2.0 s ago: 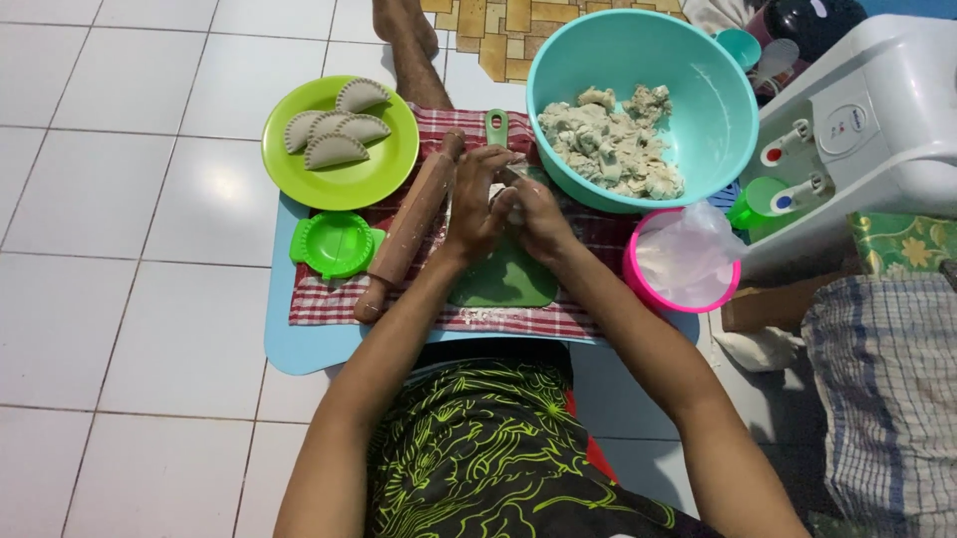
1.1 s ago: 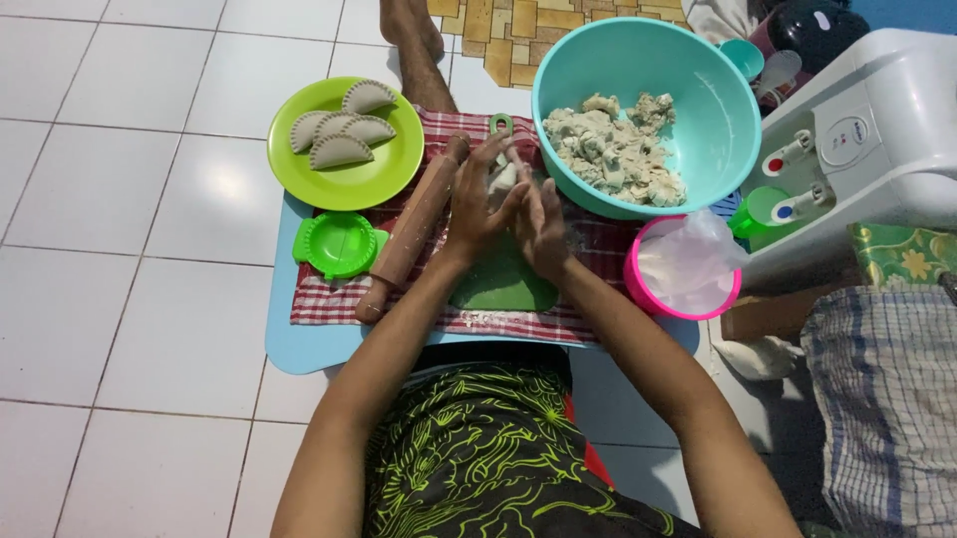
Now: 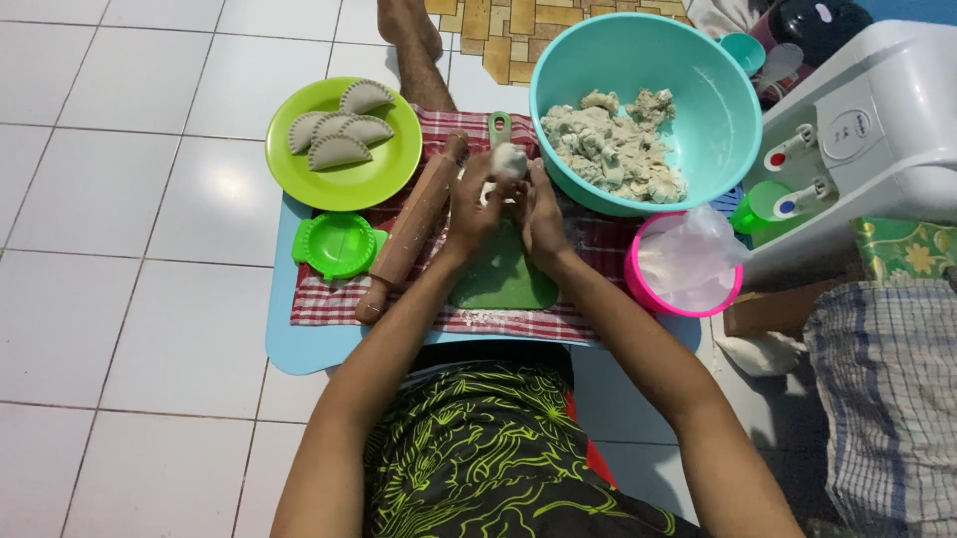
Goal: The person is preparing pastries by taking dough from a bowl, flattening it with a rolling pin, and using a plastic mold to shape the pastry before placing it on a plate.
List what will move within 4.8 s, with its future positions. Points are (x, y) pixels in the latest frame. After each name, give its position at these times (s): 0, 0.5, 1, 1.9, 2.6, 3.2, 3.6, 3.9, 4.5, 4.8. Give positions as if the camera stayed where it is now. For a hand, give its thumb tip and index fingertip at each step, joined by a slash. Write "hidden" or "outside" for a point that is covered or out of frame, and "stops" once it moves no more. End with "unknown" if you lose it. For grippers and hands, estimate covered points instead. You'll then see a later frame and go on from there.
small piece of white dough: (508, 161) (506, 182) (495, 174) (493, 169) (485, 167) (481, 165) (480, 173) (483, 171) (500, 168) (494, 166)
left hand: (510, 177)/(514, 156) (534, 190)/(527, 147) (513, 181)/(522, 164) (495, 181)/(509, 198) (512, 162)/(519, 177) (495, 159)/(513, 165) (472, 153)/(486, 136) (475, 155)/(471, 128) (505, 160)/(529, 160) (510, 161)/(511, 171)
right hand: (539, 161)/(503, 157) (522, 156)/(492, 169) (521, 172)/(490, 214) (496, 187)/(497, 209) (499, 201)/(494, 220) (491, 201)/(492, 232) (481, 197)/(484, 233) (485, 198)/(492, 235) (497, 187)/(502, 217) (497, 193)/(499, 220)

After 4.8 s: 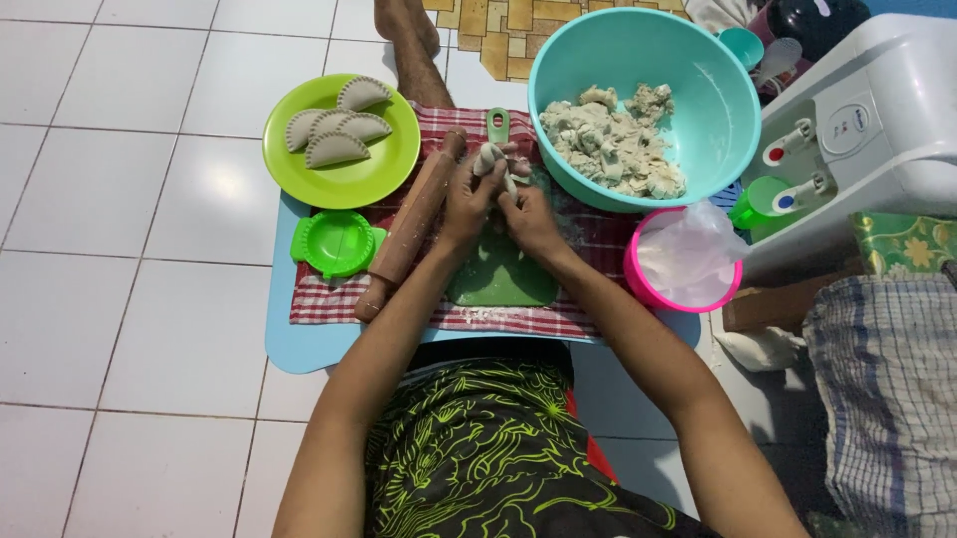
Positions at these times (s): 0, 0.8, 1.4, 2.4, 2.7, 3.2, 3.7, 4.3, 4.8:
left hand: (510, 157)/(511, 168) (476, 148)/(511, 158) (488, 158)/(515, 134) (487, 152)/(493, 126) (486, 152)/(484, 121) (496, 157)/(502, 128) (520, 173)/(523, 138) (502, 160)/(517, 137) (506, 166)/(519, 140)
right hand: (497, 190)/(499, 217) (498, 194)/(495, 219) (491, 192)/(494, 226) (492, 183)/(492, 213) (502, 177)/(494, 210) (515, 171)/(495, 205) (516, 165)/(495, 199) (514, 169)/(488, 198) (509, 169)/(502, 205)

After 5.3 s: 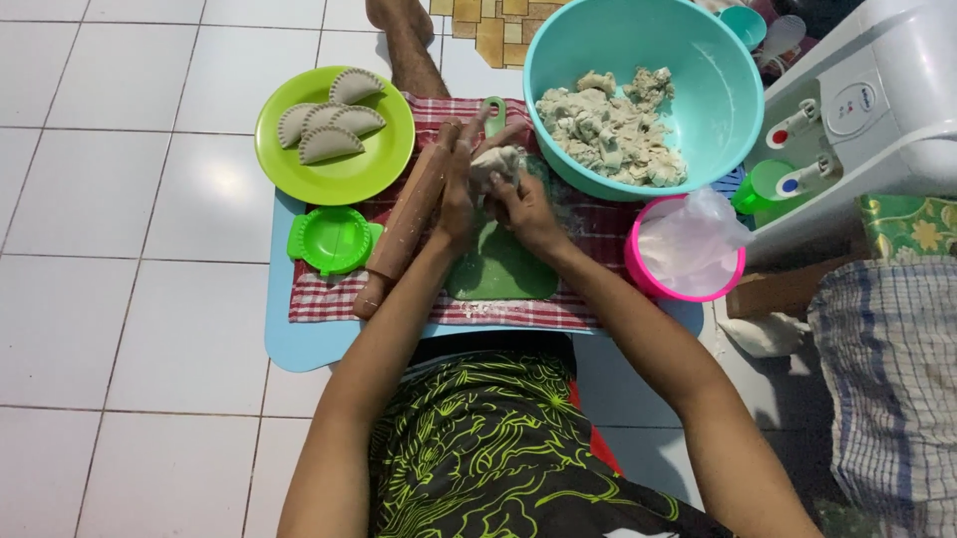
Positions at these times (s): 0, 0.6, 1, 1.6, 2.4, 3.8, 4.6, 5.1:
small piece of white dough: (498, 164) (504, 169) (505, 162) (515, 160) (497, 153) (490, 150) (490, 146) (484, 140)
left hand: (469, 145)/(507, 108) (508, 155)/(520, 128) (498, 179)/(506, 110) (497, 150)/(518, 137) (485, 145)/(496, 115) (469, 127)/(470, 121) (433, 126)/(472, 119) (485, 136)/(452, 97)
right hand: (494, 171)/(494, 198) (531, 152)/(493, 171) (518, 157)/(490, 175) (508, 160)/(512, 123) (507, 161)/(509, 137) (506, 157)/(507, 143) (519, 151)/(515, 167) (510, 150)/(507, 155)

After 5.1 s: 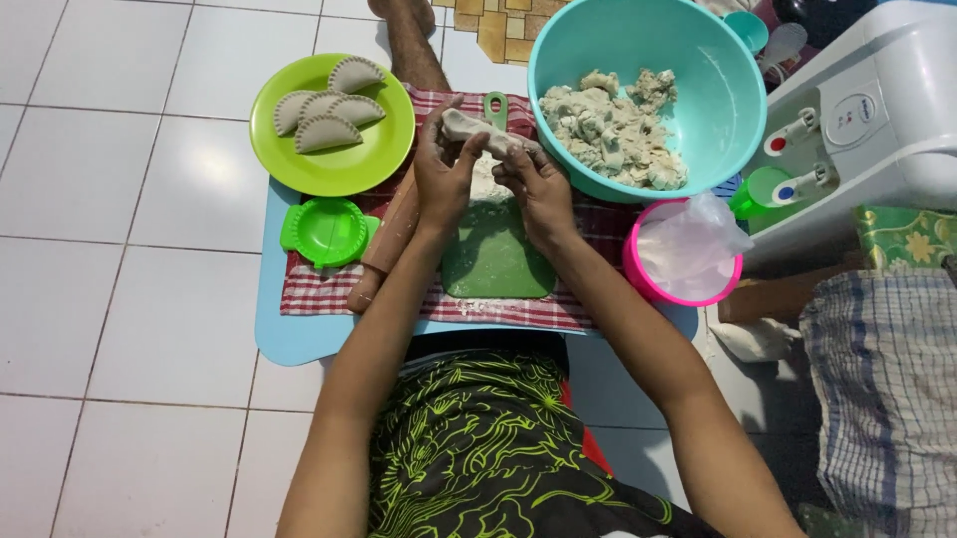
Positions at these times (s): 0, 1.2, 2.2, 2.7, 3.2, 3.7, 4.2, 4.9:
small piece of white dough: (487, 136) (477, 140) (473, 138) (472, 135) (503, 152) (496, 151) (497, 158) (501, 152)
left hand: (488, 131)/(456, 91) (444, 118)/(442, 99) (424, 114)/(406, 94) (444, 117)/(411, 87) (510, 165)/(513, 123) (503, 153)/(485, 103) (477, 135)/(491, 129) (514, 157)/(490, 145)

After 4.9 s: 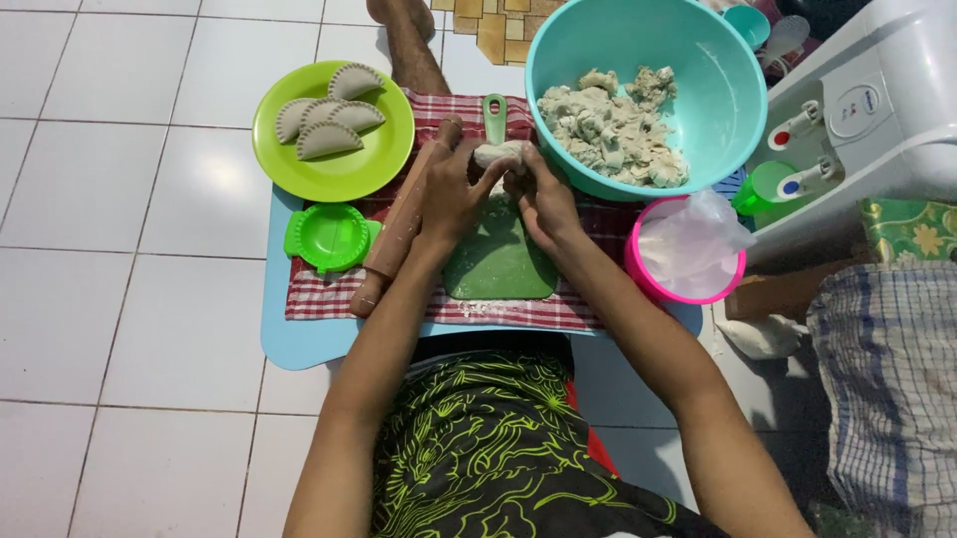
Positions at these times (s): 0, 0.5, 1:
left hand: (511, 159)/(488, 147) (461, 121)/(502, 188) (459, 132)/(538, 174)
right hand: (529, 145)/(516, 152) (514, 147)/(500, 141) (540, 143)/(512, 122)

